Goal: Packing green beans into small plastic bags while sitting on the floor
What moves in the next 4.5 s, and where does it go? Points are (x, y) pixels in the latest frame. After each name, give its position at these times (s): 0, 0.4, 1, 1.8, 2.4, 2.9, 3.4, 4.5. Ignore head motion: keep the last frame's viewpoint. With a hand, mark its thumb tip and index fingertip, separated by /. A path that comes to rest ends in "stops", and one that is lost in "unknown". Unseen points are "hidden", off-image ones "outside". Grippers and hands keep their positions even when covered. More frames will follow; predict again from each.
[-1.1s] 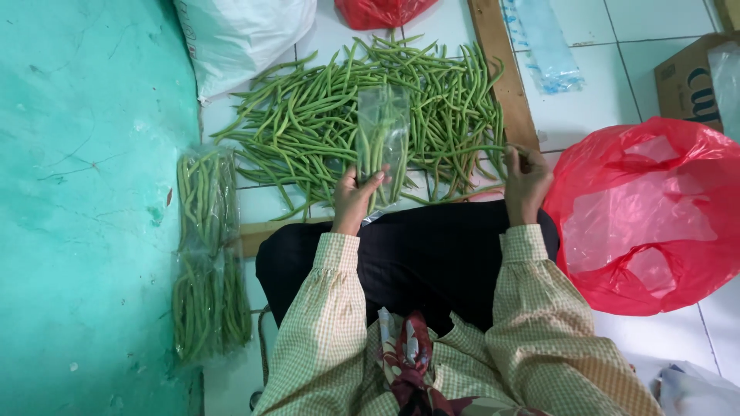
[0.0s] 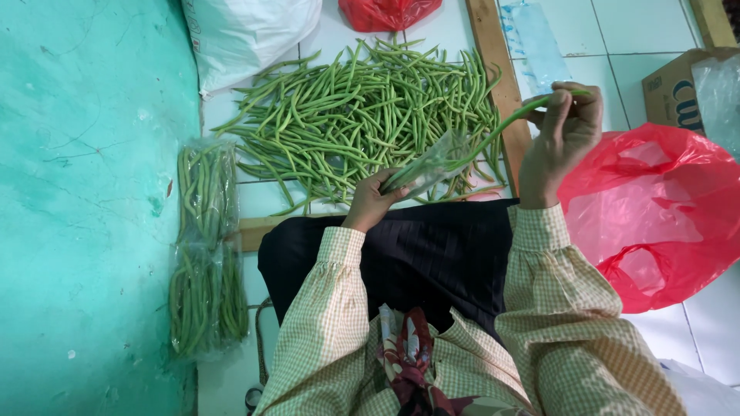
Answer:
clear plastic bag of green beans: (425, 169) (429, 167) (430, 166) (427, 162) (413, 154) (408, 153) (407, 163) (417, 243)
single long green bean: (517, 114) (547, 113) (547, 119) (476, 129) (431, 144) hidden hidden hidden
left hand: (409, 190)/(407, 173) (409, 191)/(407, 173) (408, 191)/(406, 170) (409, 185)/(405, 169) (409, 183)/(402, 164) (401, 180)/(396, 164) (399, 177)/(401, 172) (440, 266)/(450, 259)
right hand: (564, 90)/(556, 93) (604, 96)/(592, 95) (602, 104)/(595, 101) (510, 115)/(509, 115) (452, 127)/(449, 127) (435, 132)/(438, 119) (402, 207)/(402, 212) (456, 279)/(457, 255)

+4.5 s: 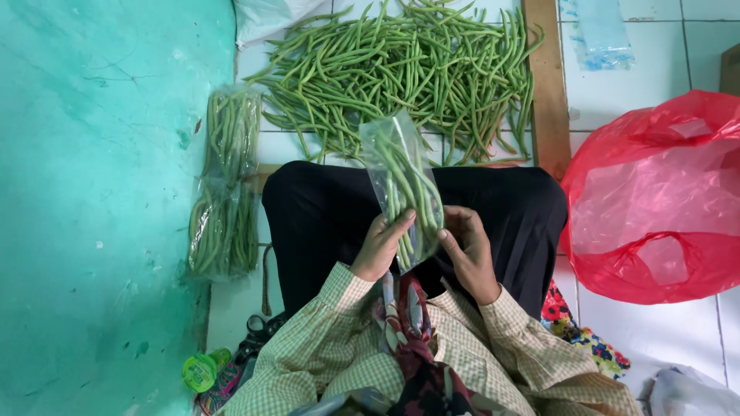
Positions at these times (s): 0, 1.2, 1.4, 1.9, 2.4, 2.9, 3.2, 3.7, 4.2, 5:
clear plastic bag of green beans: (404, 188) (409, 231) (398, 225) (410, 209) (416, 200) (403, 210) (411, 205) (421, 205) (420, 207) (443, 202)
left hand: (417, 208)/(430, 205) (426, 254)/(411, 233) (411, 227)/(404, 221) (417, 210)/(406, 196) (430, 197)/(415, 180) (403, 173)/(394, 164) (378, 164)/(385, 151) (417, 200)/(416, 197) (431, 214)/(421, 210) (426, 258)/(433, 224)
right hand: (441, 230)/(447, 209) (414, 260)/(414, 247) (417, 254)/(413, 250) (442, 222)/(432, 236) (419, 223)/(419, 215) (411, 240)/(410, 233) (419, 234)/(417, 229) (429, 225)/(426, 225) (421, 237)/(427, 224) (452, 178)/(455, 164)

